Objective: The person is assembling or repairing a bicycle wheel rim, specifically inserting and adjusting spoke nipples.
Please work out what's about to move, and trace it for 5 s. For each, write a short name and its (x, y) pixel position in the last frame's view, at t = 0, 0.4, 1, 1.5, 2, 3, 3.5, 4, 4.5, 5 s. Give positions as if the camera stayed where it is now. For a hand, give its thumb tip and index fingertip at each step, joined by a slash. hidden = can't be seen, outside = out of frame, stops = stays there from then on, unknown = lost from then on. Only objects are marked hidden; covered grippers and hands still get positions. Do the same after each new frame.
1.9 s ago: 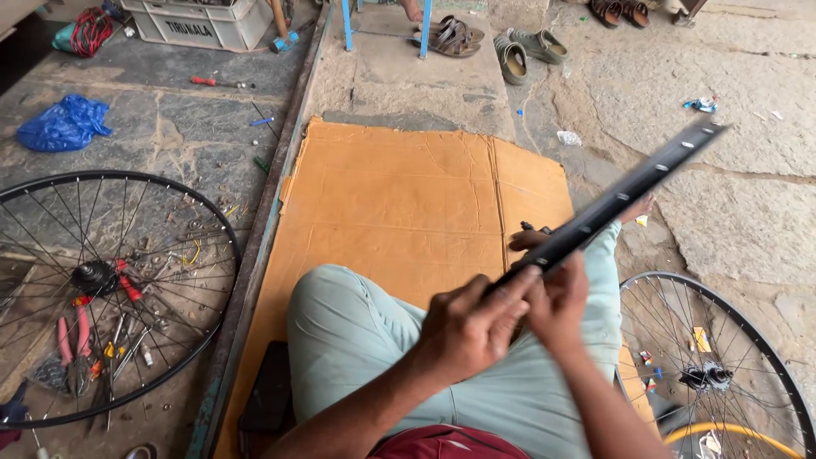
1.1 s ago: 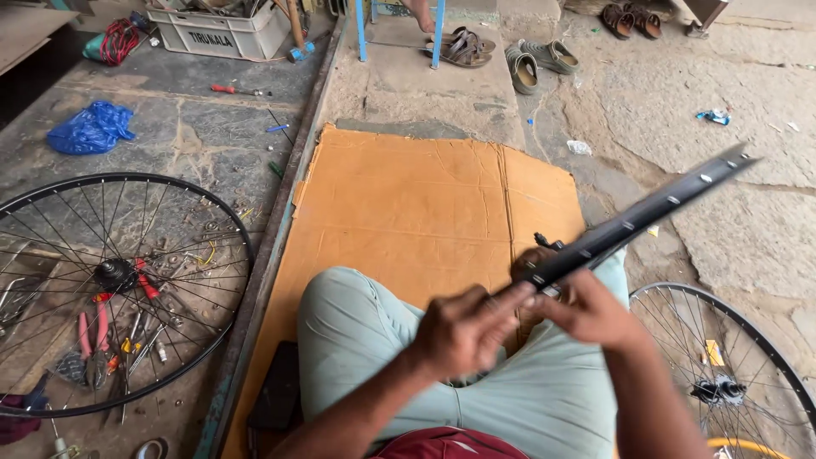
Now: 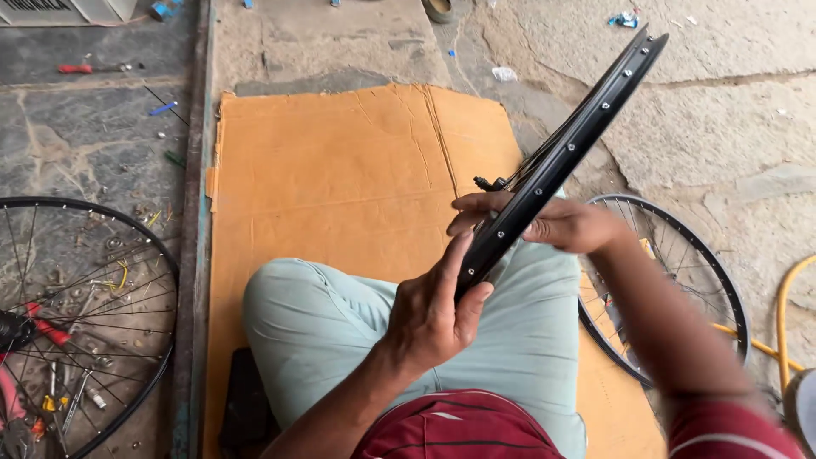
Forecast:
black spoked bicycle wheel: (548, 179) (545, 177) (542, 149) (534, 158) (546, 181) (543, 133) (524, 206) (528, 178) (529, 184) (548, 204)
left hand: (490, 285)/(466, 233) (486, 292)/(464, 242) (480, 269)/(487, 224) (478, 278)/(483, 234) (425, 269)/(433, 238) (499, 235)/(496, 186) (410, 332)/(412, 304) (430, 295)/(437, 259) (478, 302)/(484, 256) (500, 312)/(505, 268)
right hand: (532, 214)/(471, 191) (505, 272)/(474, 262) (468, 241)/(456, 232) (473, 243)/(439, 195) (465, 257)/(434, 241) (489, 170)/(519, 185) (435, 294)/(407, 283) (447, 268)/(435, 241) (488, 268)/(473, 246) (488, 259)/(506, 235)

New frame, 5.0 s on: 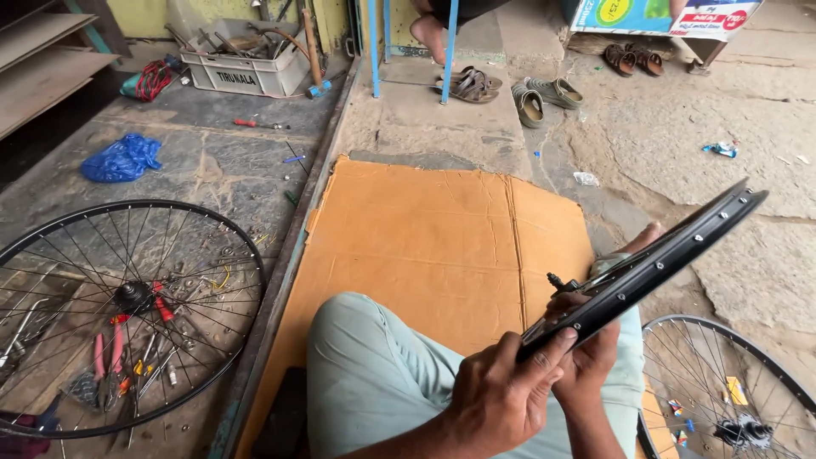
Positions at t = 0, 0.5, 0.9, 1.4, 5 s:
black spoked bicycle wheel: (625, 283) (639, 287) (635, 286) (633, 292) (580, 282)
left hand: (560, 372)/(572, 329) (569, 379)/(580, 339) (563, 379)/(573, 338) (506, 366)/(509, 320) unknown
right hand: (555, 324)/(578, 307) (563, 335)/(588, 314) (560, 330)/(580, 312) (561, 332)/(581, 316) (508, 314)/(533, 280)

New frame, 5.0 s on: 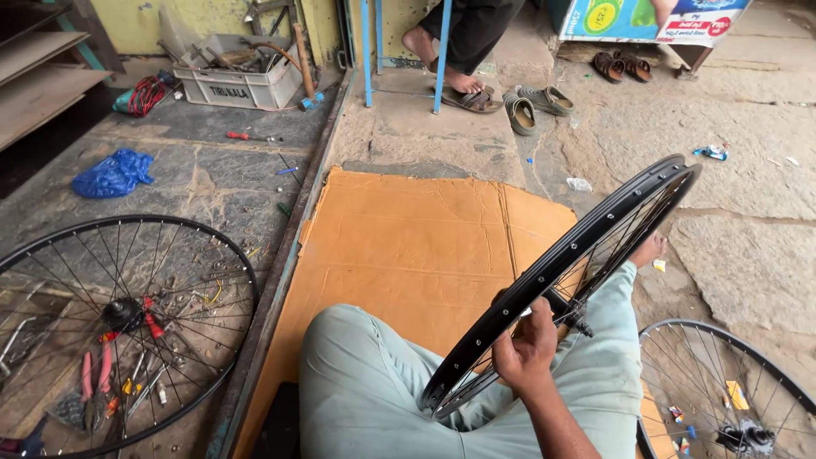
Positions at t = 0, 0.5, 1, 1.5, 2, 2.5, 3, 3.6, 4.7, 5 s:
black spoked bicycle wheel: (561, 287) (558, 280) (552, 284) (578, 270) (575, 282) (603, 286) (596, 285) (592, 285) (571, 270) (574, 262)
small metal spoke wrench: (527, 311) (526, 310) (515, 309) (527, 327) (540, 338) (562, 334) (565, 320) (550, 333) (531, 332) (528, 337)
right hand: (494, 321)/(516, 286) (496, 320)/(515, 289) (489, 319)/(507, 286) (507, 332)/(493, 301) (515, 321)/(512, 304) (547, 336)/(552, 323) (572, 329)/(564, 314) (567, 331)/(554, 316) (545, 339)/(533, 304) (493, 320)/(506, 309)

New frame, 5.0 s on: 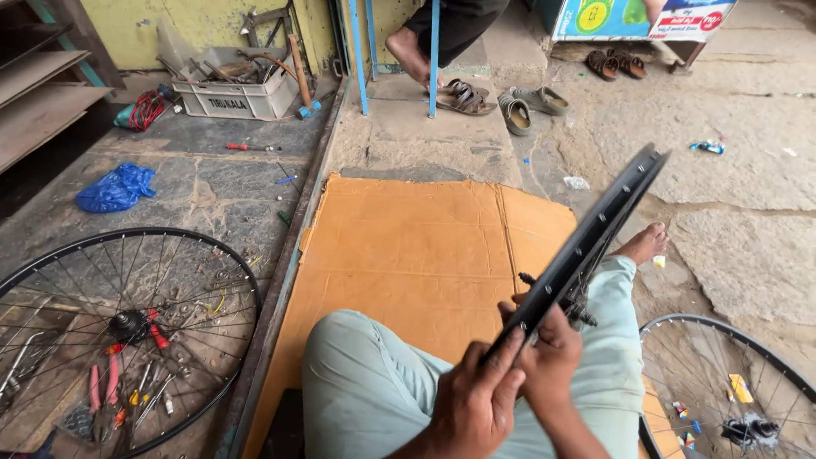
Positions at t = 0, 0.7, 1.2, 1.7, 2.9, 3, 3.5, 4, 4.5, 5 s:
black spoked bicycle wheel: (576, 261) (545, 260) (560, 270) (569, 255) (590, 273) (593, 274) (575, 255) (573, 266) (568, 267) (560, 261)
small metal spoke wrench: (533, 338) (507, 336) (522, 357) hidden (562, 347) (556, 347) (535, 324) (546, 331) (553, 323) hidden
left hand: (519, 373)/(516, 330) (493, 376)/(485, 337) (499, 382)/(492, 341) (534, 344)/(527, 295) (540, 383)/(540, 338) (536, 379)/(536, 334) (518, 364)/(513, 321) (529, 372)/(524, 327) (535, 362)/(532, 316) (534, 366)/(524, 319)
right hand: (498, 322)/(510, 311) (524, 338)/(519, 323) (489, 340)/(492, 315) (524, 311)/(526, 295) (553, 353)/(532, 318) (562, 358)/(531, 323) (542, 322)/(552, 313) (562, 333)/(522, 317) (512, 319)/(525, 309) (511, 313)/(509, 292)

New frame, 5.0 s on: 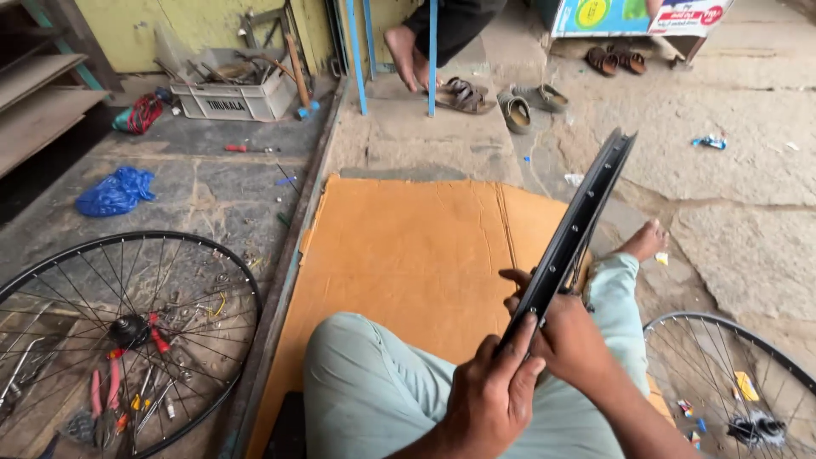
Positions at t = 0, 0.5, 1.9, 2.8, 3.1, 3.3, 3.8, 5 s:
black spoked bicycle wheel: (564, 255) (586, 265) (582, 270) (571, 279) (585, 267) (589, 264) (574, 287) (569, 276)
small metal spoke wrench: hidden hidden (543, 338) (531, 337) (532, 343) (533, 347) (527, 349) (520, 341)
left hand: (537, 361)/(527, 314) (544, 381)/(542, 335) (522, 370)/(525, 327) (498, 176)/(489, 100) (545, 379)/(550, 320) (517, 349)/(517, 292) (403, 113)/(410, 55) (411, 253)/(414, 253)
right hand: (513, 308)/(511, 287) (544, 359)/(536, 319) (565, 328)/(526, 303) (550, 335)/(508, 333) (551, 342)/(537, 347) (550, 341)/(514, 332) (550, 346)/(510, 337) (538, 336)/(508, 324)

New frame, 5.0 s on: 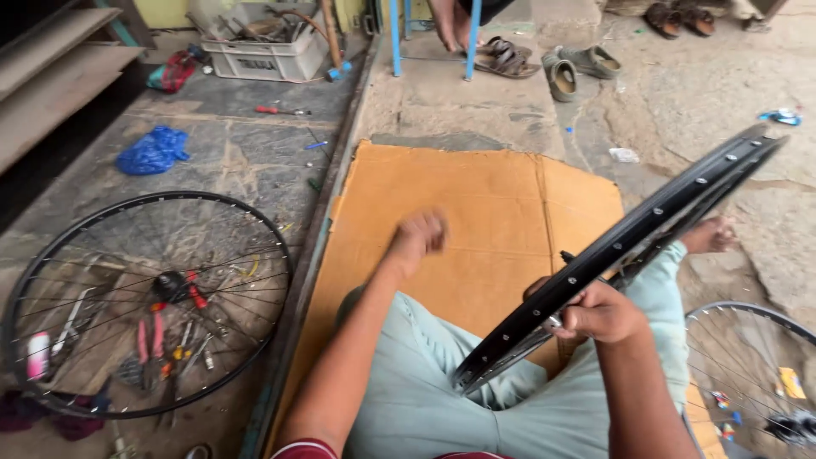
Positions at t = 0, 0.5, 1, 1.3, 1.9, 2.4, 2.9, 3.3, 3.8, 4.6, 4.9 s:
black spoked bicycle wheel: (612, 259) (606, 261) (600, 264) (605, 260) (603, 262) (612, 254) (613, 258) (627, 259) (645, 257) (641, 270) (656, 274)
small metal spoke wrench: (552, 323) (555, 320) (552, 320) (552, 320) (548, 317) (535, 314) (531, 321) (540, 341) (580, 304) hidden hidden
left hand: (436, 223)/(439, 223) (396, 224)/(397, 206) (415, 275)/(411, 275) (415, 275)/(412, 274) (441, 212)/(424, 172) (564, 324)/(568, 262) (548, 337)/(550, 284) (517, 371)/(522, 329) (553, 340)/(562, 301) (576, 386)/(570, 320) (579, 389)/(579, 320)
right hand: (573, 319)/(540, 303) (573, 325)/(551, 318) (570, 321)/(549, 317) (573, 324)/(551, 318) (567, 323)/(558, 327) (553, 310)/(553, 318) (549, 321)/(545, 330) (554, 333)/(526, 344) (544, 311)/(550, 285) (590, 329)/(594, 310) (606, 332)/(583, 300)

